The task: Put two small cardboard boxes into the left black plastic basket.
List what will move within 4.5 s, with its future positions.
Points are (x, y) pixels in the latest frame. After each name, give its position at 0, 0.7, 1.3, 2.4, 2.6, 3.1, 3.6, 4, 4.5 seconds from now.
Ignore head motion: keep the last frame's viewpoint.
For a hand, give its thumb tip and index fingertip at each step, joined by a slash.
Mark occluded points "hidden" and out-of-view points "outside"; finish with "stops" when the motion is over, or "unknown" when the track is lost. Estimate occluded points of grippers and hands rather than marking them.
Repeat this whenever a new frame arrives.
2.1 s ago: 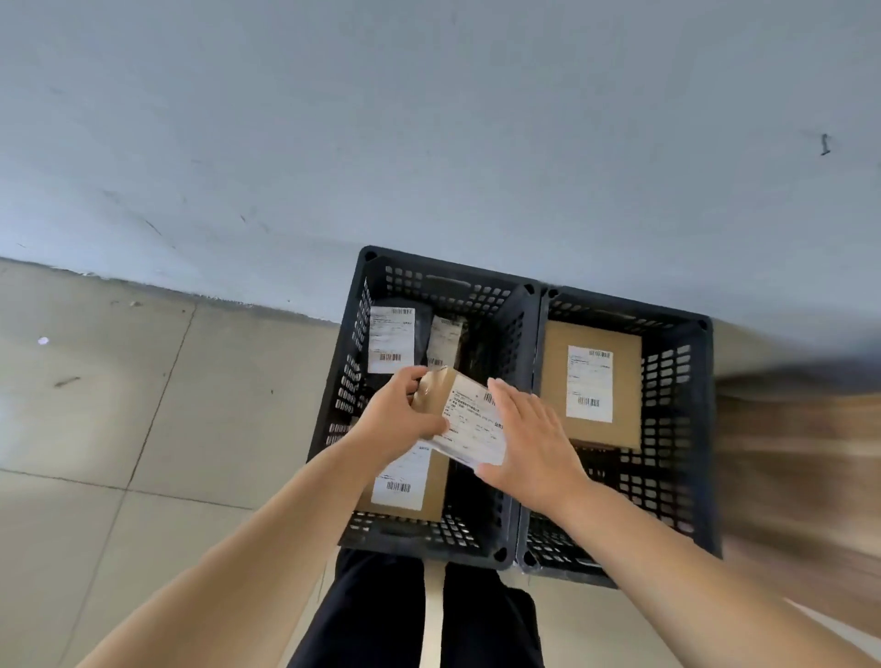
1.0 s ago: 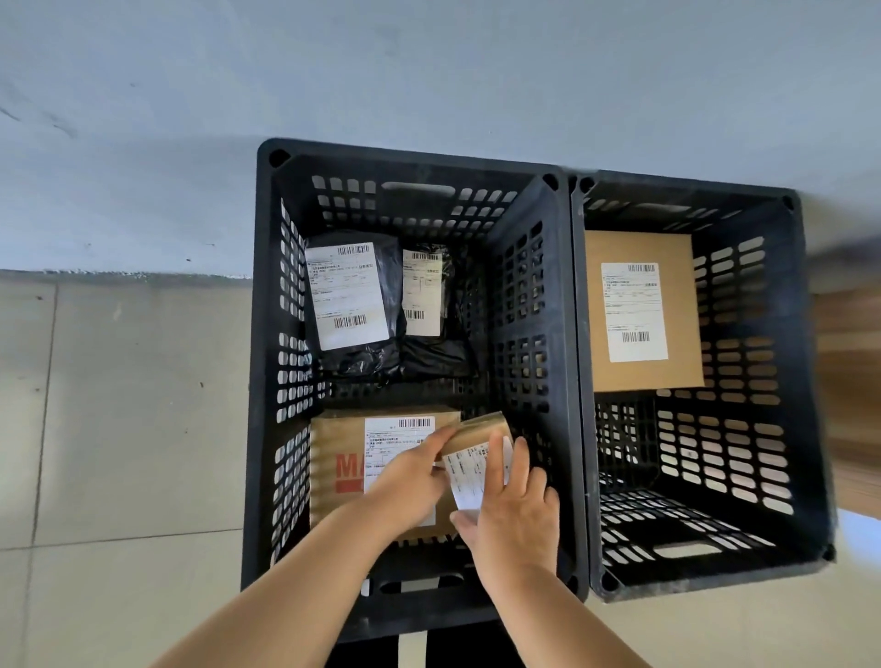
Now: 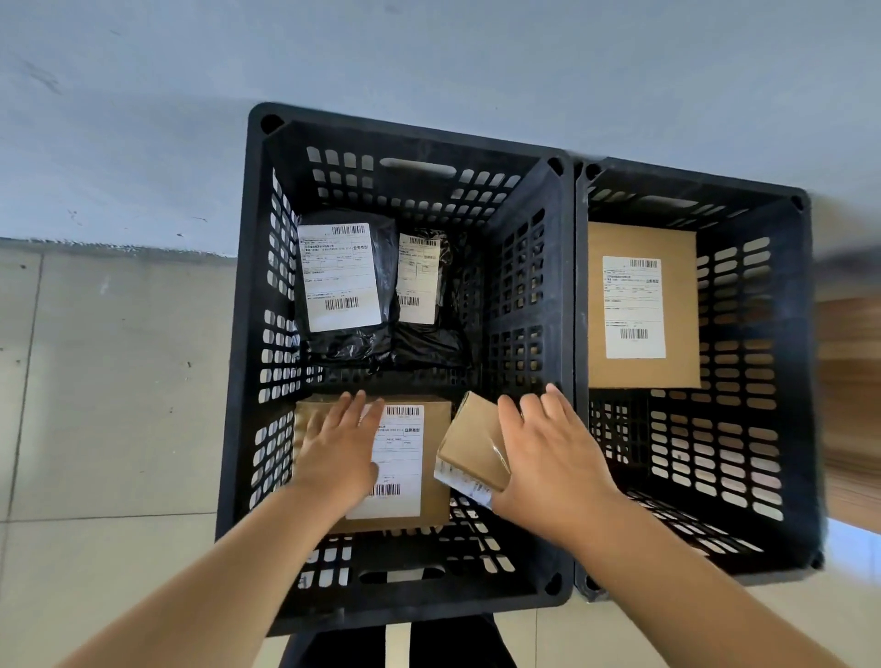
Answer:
small cardboard box with white label: (478, 450) (473, 477) (488, 499) (466, 476) (466, 474) (477, 480) (477, 480) (477, 480) hidden
left hand: (369, 456)/(378, 385) (370, 452)/(383, 390) (464, 493)/(471, 447) (346, 476)/(370, 399) (350, 479)/(370, 400) (330, 467)/(381, 390) (498, 423)/(514, 385) outside unknown
right hand: (487, 504)/(507, 414) (463, 529)/(502, 419) (525, 575)/(495, 462) (475, 474)/(457, 433) (475, 472)/(455, 428) (513, 407)/(473, 379) (663, 450)/(627, 388) outside outside

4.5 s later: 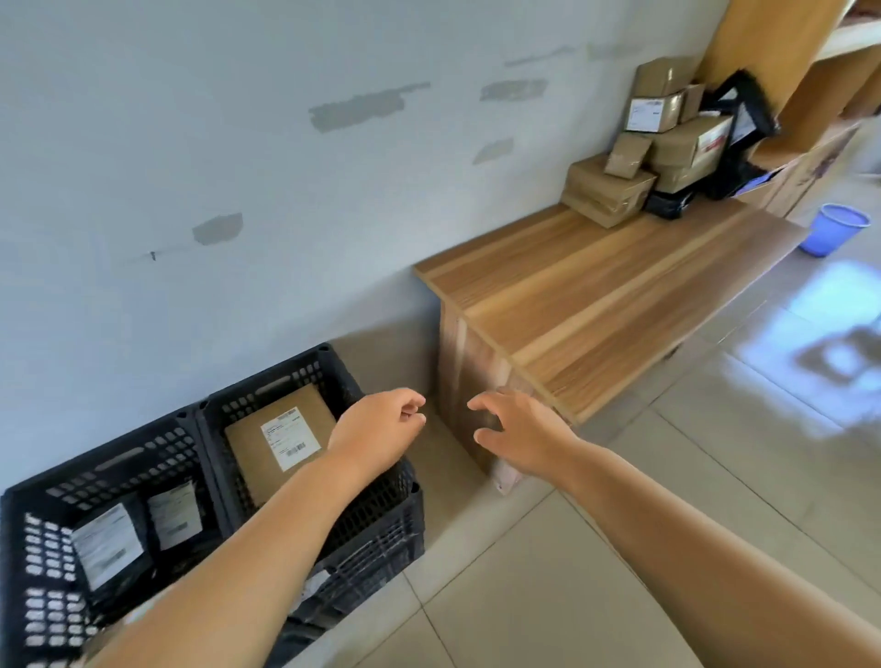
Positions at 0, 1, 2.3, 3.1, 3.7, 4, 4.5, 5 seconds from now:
small cardboard box with white label: (628, 154) (628, 154) (628, 154) (630, 155) (631, 149) (656, 101) (676, 63) (684, 53)
left hand: (419, 410)/(427, 395) (668, 239)/(662, 237) (738, 164)/(720, 162) (669, 146)/(641, 128) (671, 132)/(637, 119) (703, 89)/(672, 64) (735, 49)/(702, 24) (724, 49)/(722, 15)
right hand: (475, 424)/(465, 398) (732, 247)/(716, 235) (795, 162)/(775, 155) (728, 109)/(715, 112) (716, 105)/(705, 108) (721, 64)/(703, 76) (741, 38)/(730, 39) (751, 27)/(747, 27)

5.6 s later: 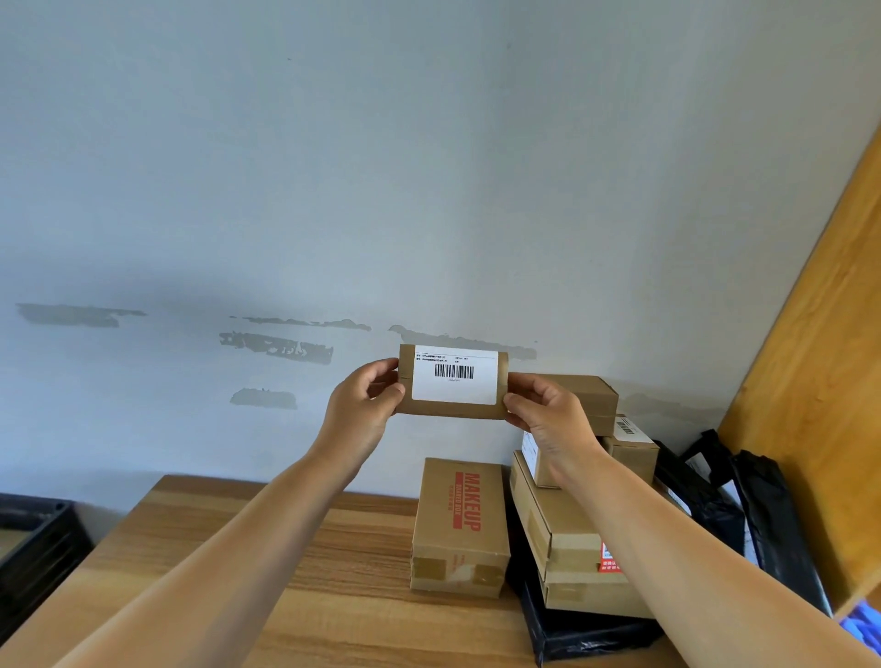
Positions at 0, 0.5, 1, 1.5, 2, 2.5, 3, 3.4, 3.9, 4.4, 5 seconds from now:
small cardboard box with white label: (453, 381) (459, 372) (477, 366) (498, 389) (355, 487) outside hidden hidden outside outside outside
left hand: (397, 385)/(401, 359) (395, 370)/(403, 372) (413, 379)/(420, 365) (427, 413)/(434, 389) (292, 517)/(288, 488) outside unknown
right hand: (504, 400)/(499, 378) (519, 381)/(516, 388) (528, 392)/(527, 381) (537, 417)/(536, 389) (412, 500)/(402, 477) outside outside outside outside outside outside

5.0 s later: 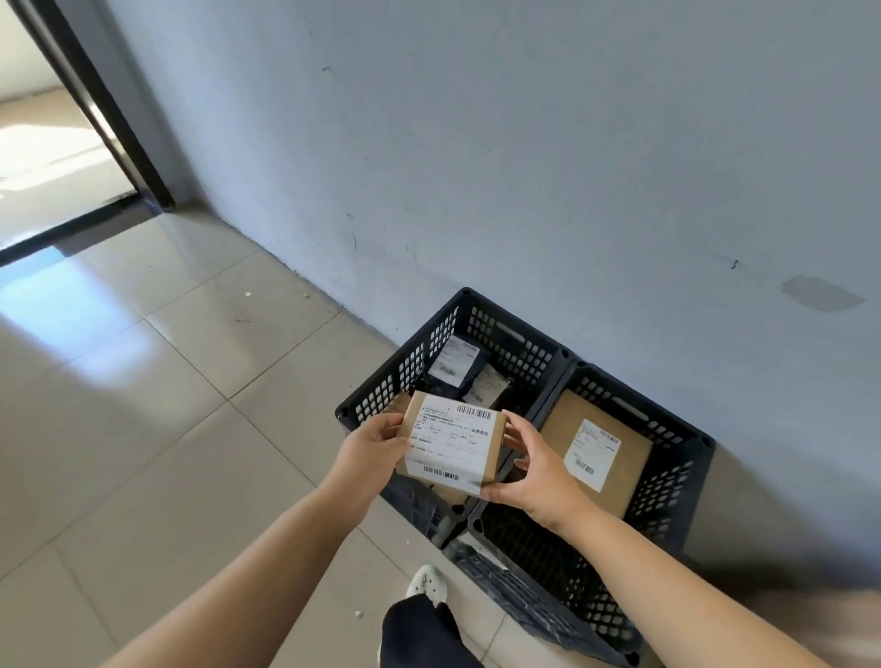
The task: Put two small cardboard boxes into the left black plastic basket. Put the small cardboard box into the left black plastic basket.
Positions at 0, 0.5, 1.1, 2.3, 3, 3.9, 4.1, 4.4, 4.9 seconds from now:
small cardboard box with white label: (450, 441) (461, 376) (479, 415) (463, 447) (464, 438) (465, 424) (465, 424) hidden hidden
left hand: (403, 440)/(409, 418) (411, 368)/(422, 355) (408, 398)/(421, 392) (389, 422)/(428, 395) (399, 420)/(430, 396) (524, 350)/(546, 341) (594, 379)/(624, 372) (765, 510)/(807, 503) outside
right hand: (474, 496)/(495, 415) (473, 409)/(499, 367) (467, 436)/(503, 403) (465, 447)/(473, 424) (478, 437)/(477, 408) (572, 397)/(589, 379) (643, 453)/(668, 431) outside/(862, 653) unknown

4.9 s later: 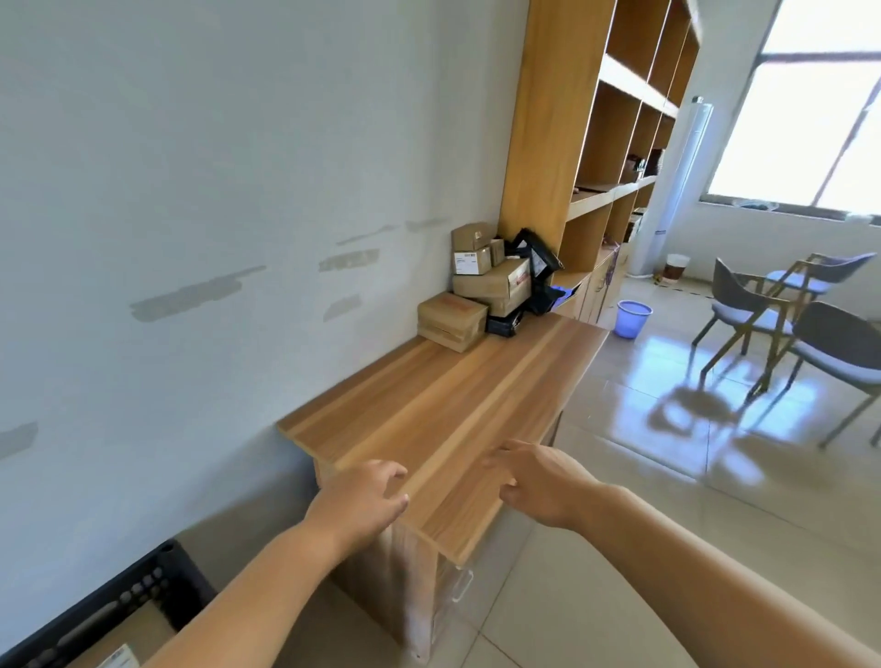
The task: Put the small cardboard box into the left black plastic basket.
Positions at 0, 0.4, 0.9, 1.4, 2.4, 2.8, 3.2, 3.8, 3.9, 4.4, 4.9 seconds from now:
small cardboard box with white label: (472, 236) (472, 236) (472, 236) (472, 236) (472, 236) (472, 236) (472, 234) (487, 192) (488, 185) stops
left hand: (417, 479)/(417, 454) (504, 402)/(501, 392) (552, 317)/(551, 314) (584, 283)/(577, 274) (511, 243)/(501, 237) (498, 225)/(482, 221) (495, 223)/(482, 221) (507, 188)/(508, 186) (510, 184)/(508, 180) (512, 185)/(509, 173) (518, 165)/(514, 175)
right hand: (509, 474)/(481, 448) (567, 409)/(549, 393) (599, 325)/(589, 319) (628, 290)/(615, 288) (544, 245)/(534, 244) (516, 227)/(507, 221) (500, 225)/(493, 220) (521, 183)/(521, 183) (525, 178)/(524, 178) (528, 175)/(528, 173) (527, 169)/(532, 174)

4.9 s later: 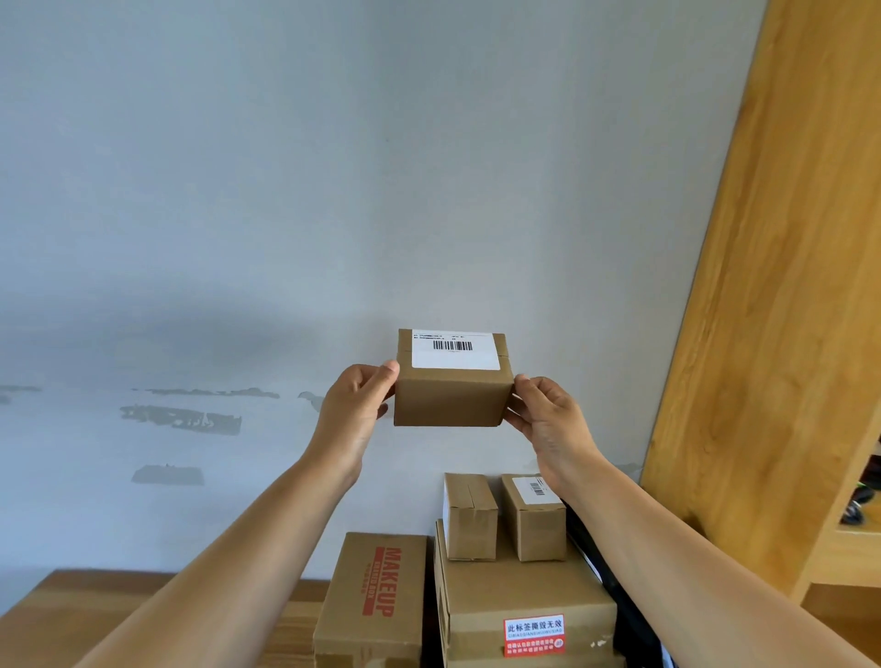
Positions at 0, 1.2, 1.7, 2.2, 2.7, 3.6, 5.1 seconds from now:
small cardboard box with white label: (453, 377) (466, 394) (381, 480) outside hidden hidden outside
left hand: (397, 362)/(394, 383) (418, 419)/(419, 397) (330, 524)/(328, 489) outside unknown
right hand: (517, 378)/(515, 396) (528, 419)/(523, 400) (430, 509)/(428, 441) outside/(18, 636) unknown

